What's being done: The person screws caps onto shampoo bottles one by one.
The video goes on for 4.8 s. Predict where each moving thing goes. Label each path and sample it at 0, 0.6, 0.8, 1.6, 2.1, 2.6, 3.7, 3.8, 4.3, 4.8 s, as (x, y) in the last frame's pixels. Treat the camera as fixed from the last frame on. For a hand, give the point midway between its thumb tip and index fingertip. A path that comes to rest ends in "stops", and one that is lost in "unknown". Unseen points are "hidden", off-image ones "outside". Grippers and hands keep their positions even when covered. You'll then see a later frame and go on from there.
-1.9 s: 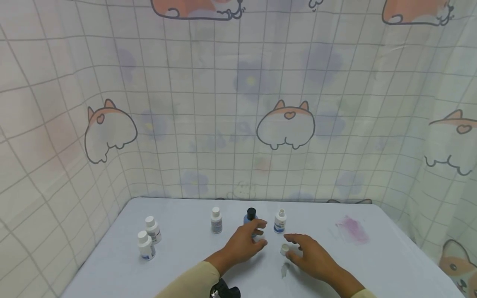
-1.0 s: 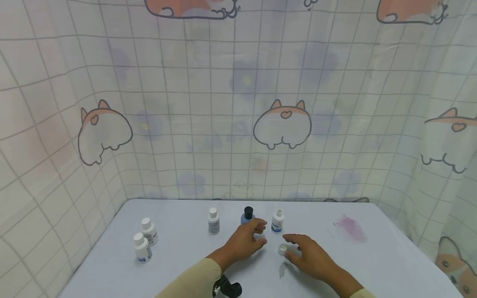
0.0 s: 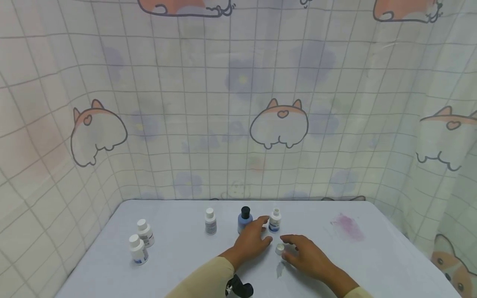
small white bottle with blue label: (275, 221) (275, 221) (275, 221) (275, 221) (276, 227) (273, 236) (271, 250) stops
small white screw cap: (280, 249) (280, 249) (280, 249) (281, 248) (288, 247) (291, 246) (292, 246) (291, 245) (289, 242) (283, 241)
left hand: (268, 223) (269, 217) (270, 216) (274, 217) (275, 221) (272, 230) (270, 243) stops

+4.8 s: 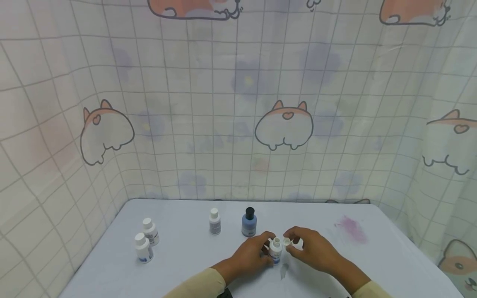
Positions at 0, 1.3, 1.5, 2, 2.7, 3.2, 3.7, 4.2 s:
small white screw cap: (287, 242) (280, 238) stops
right hand: (282, 239) (273, 234) stops

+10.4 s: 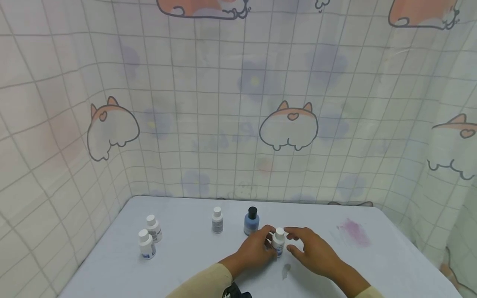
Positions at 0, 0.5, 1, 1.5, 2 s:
small white bottle with blue label: (278, 243) (280, 238) (281, 232) (282, 229) hidden
small white screw cap: (279, 232) (282, 227) (282, 223) (284, 219) hidden
left hand: (276, 240) (276, 233) (277, 230) (279, 227) unknown
right hand: (283, 235) (290, 237) stops

